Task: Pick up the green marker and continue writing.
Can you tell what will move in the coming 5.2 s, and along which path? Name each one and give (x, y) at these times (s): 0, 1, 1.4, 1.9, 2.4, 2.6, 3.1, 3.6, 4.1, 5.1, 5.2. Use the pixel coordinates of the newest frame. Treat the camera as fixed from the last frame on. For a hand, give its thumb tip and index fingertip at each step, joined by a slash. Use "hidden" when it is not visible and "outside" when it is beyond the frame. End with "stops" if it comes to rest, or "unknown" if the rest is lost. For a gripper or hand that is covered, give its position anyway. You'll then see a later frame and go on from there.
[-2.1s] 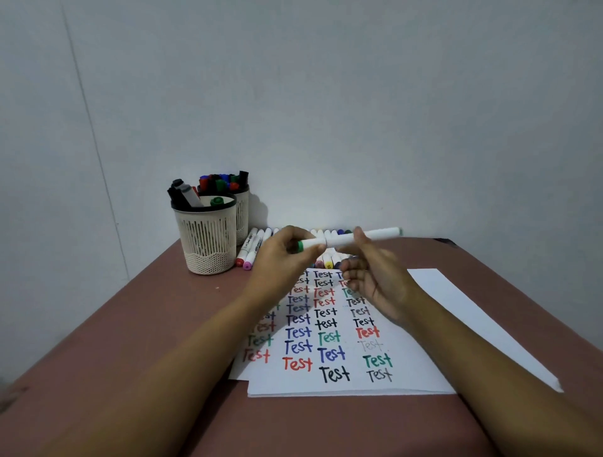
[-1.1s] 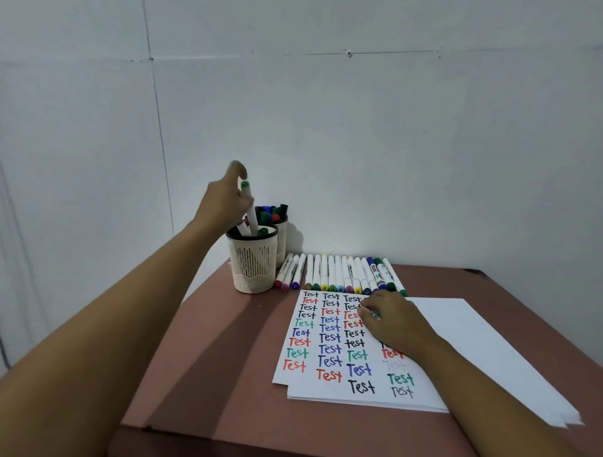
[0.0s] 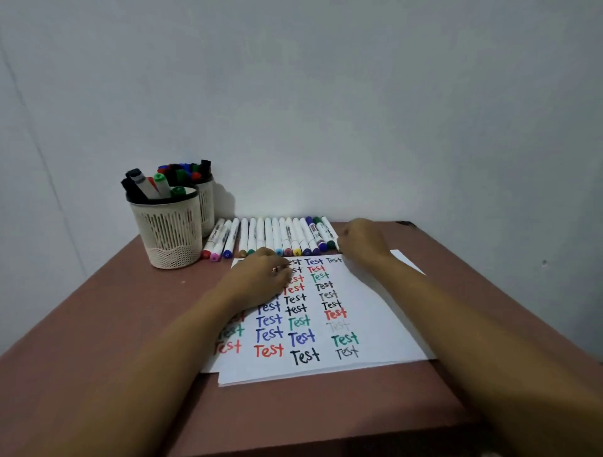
white marker with teal green ends: (333, 232) (322, 237) (327, 234) (331, 229) (381, 224) (370, 228) (366, 231) (366, 230) (367, 228) (370, 228) (375, 227)
left hand: (294, 265)/(292, 258) (297, 248)/(296, 228) (307, 248)/(300, 243) (310, 247)/(298, 241) (272, 244)/(270, 230) (276, 250)/(269, 238) (275, 250)/(271, 241) stops
right hand: (347, 241)/(345, 247) (350, 224)/(346, 228) (313, 228)/(312, 239) (324, 219)/(324, 230) (347, 238)/(350, 236) (342, 243)/(342, 242) (335, 249)/(339, 247) (335, 248)/(341, 247) (336, 246)/(344, 248) (341, 245)/(352, 248) (344, 243)/(354, 246)

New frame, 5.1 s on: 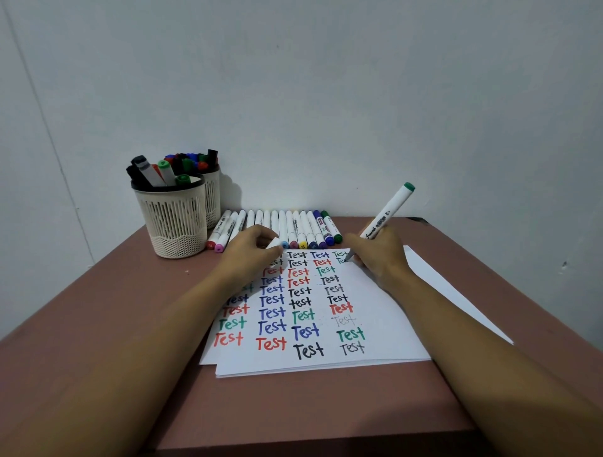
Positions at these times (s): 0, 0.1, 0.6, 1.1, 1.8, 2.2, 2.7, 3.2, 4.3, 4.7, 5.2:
white marker with teal green ends: (379, 221) (384, 221) (385, 220) (391, 213) (352, 223) (349, 225) (345, 227) (300, 211) (177, 159) (186, 163) (196, 169)
left hand: (282, 242)/(277, 234) (282, 242)/(277, 235) (283, 243)/(278, 234) (296, 242)/(297, 229) (311, 250)/(310, 240) (312, 246)/(308, 244) (316, 250)/(305, 250) (275, 212)/(276, 210) (174, 144)/(172, 133) (224, 176)/(227, 159) (297, 261)/(293, 249)
right hand: (348, 239)/(359, 242) (352, 237)/(362, 240) (355, 237)/(365, 239) (352, 230)/(357, 228) (317, 231)/(316, 233) (315, 229)/(315, 242) (314, 232)/(315, 243) (352, 218)/(341, 237) (328, 249)/(328, 260) (328, 249)/(326, 257) (330, 248)/(328, 254)

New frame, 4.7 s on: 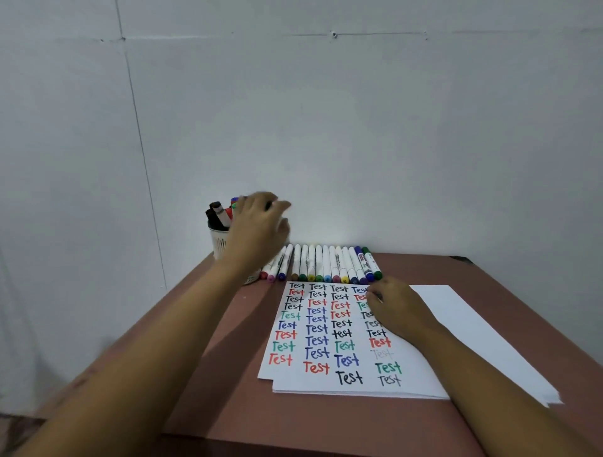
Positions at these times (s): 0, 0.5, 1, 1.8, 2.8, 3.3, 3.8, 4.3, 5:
white marker with dark green cap: (372, 263) (372, 263) (365, 263) (356, 280) (361, 277) (404, 262) (406, 272) (400, 276) (400, 275)
left hand: (280, 219)/(283, 205) (339, 294)/(336, 283) (340, 295)/(336, 283) (343, 287)/(342, 269) (358, 279)/(348, 292) (328, 260)/(335, 269) (328, 279)/(327, 264) (331, 279)/(329, 272) (330, 279)/(328, 271)
right hand: (368, 285)/(367, 292) (370, 284)/(368, 289) (375, 265)/(384, 272) (379, 269)/(376, 276) (365, 255)/(363, 271) (420, 242)/(406, 248) (387, 278)/(391, 280) (379, 283)/(386, 283) (379, 280)/(387, 284)

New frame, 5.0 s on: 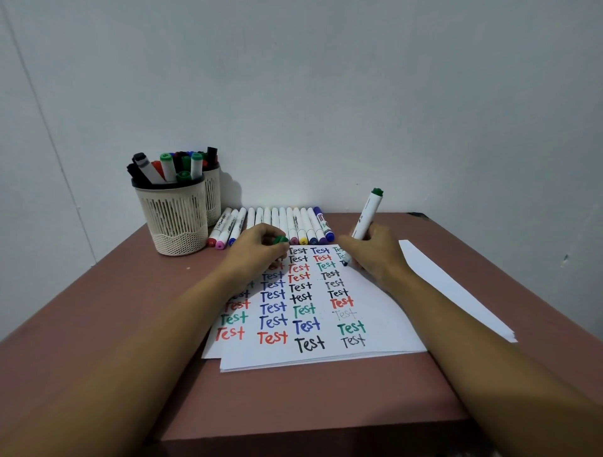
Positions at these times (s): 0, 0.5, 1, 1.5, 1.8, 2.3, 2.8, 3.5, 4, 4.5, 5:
white marker with dark green cap: (364, 224) (367, 222) (370, 222) (371, 222) (373, 222) (372, 222) (366, 213) (342, 222) (344, 227) (337, 213) (252, 194)
left hand: (287, 241)/(285, 233) (286, 240)/(286, 232) (288, 240)/(286, 233) (287, 241)/(287, 235) (288, 240)/(286, 234) (290, 242)/(288, 234) (305, 243)/(306, 228) (317, 244)/(316, 238) (317, 246)/(307, 251) (314, 229)/(313, 217) (247, 185)/(245, 181)
right hand: (339, 238)/(348, 241) (341, 235)/(351, 238) (347, 234)/(354, 237) (347, 235)/(354, 239) (351, 234)/(358, 237) (349, 234)/(357, 239) (340, 216)/(340, 227) (320, 222)/(321, 233) (317, 220)/(327, 236) (340, 195)/(326, 219) (324, 252)/(326, 265)

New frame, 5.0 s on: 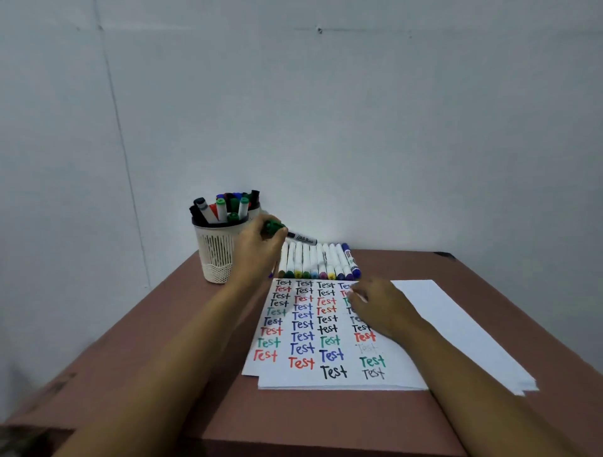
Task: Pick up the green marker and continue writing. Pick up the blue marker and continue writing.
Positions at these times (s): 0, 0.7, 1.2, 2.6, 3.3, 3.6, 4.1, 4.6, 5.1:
white marker with dark green cap: (289, 235) (222, 187) (237, 213) (235, 207) stops
white marker with blue cap: (351, 260) (351, 260) (351, 260) (358, 254) (344, 276) (351, 277) (383, 259) (394, 266) (392, 267)
left hand: (285, 226)/(283, 222) (219, 176)/(215, 154) (235, 176)/(235, 186) (315, 284)/(317, 278) (328, 284)/(320, 286) (335, 286)/(326, 284) (326, 264)/(322, 266) (311, 272)/(314, 259) (317, 278)/(314, 269)
right hand: (350, 287)/(352, 299) (348, 285)/(348, 288) (348, 284)/(348, 285) (374, 253)/(376, 255) (367, 251)/(368, 268) (344, 263)/(347, 283) (384, 242)/(378, 253) (376, 278)/(377, 278) (372, 278)/(380, 280)

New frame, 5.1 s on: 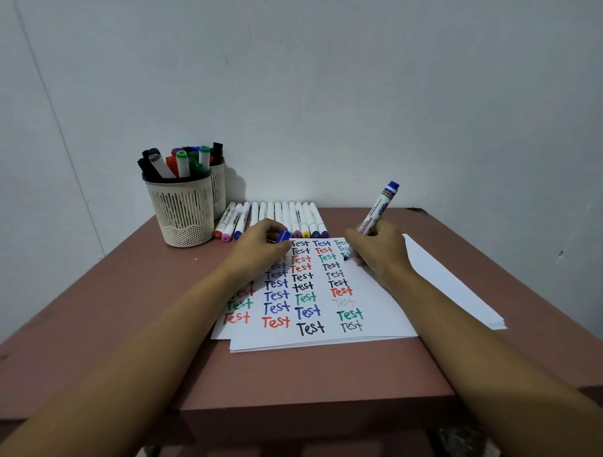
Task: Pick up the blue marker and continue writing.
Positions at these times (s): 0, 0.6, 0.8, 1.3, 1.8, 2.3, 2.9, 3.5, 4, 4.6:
white marker with blue cap: (373, 217) (372, 216) (381, 216) (377, 217) (381, 216) (385, 217) (385, 216) (365, 210) (343, 218) (343, 218)
left hand: (292, 237)/(288, 227) (292, 237)/(288, 227) (292, 237)/(288, 228) (292, 237)/(288, 227) (293, 238)/(290, 229) (294, 238)/(289, 228) (295, 240)/(291, 229) (310, 243)/(311, 227) (314, 240)/(316, 231) (313, 235)/(305, 241)
right hand: (349, 234)/(356, 236) (350, 233)/(361, 235) (356, 229)/(370, 236) (355, 231)/(365, 236) (360, 229)/(372, 236) (364, 226)/(374, 236) (365, 226)/(377, 235) (345, 211)/(341, 220) (325, 220)/(322, 230) (321, 215)/(321, 227)

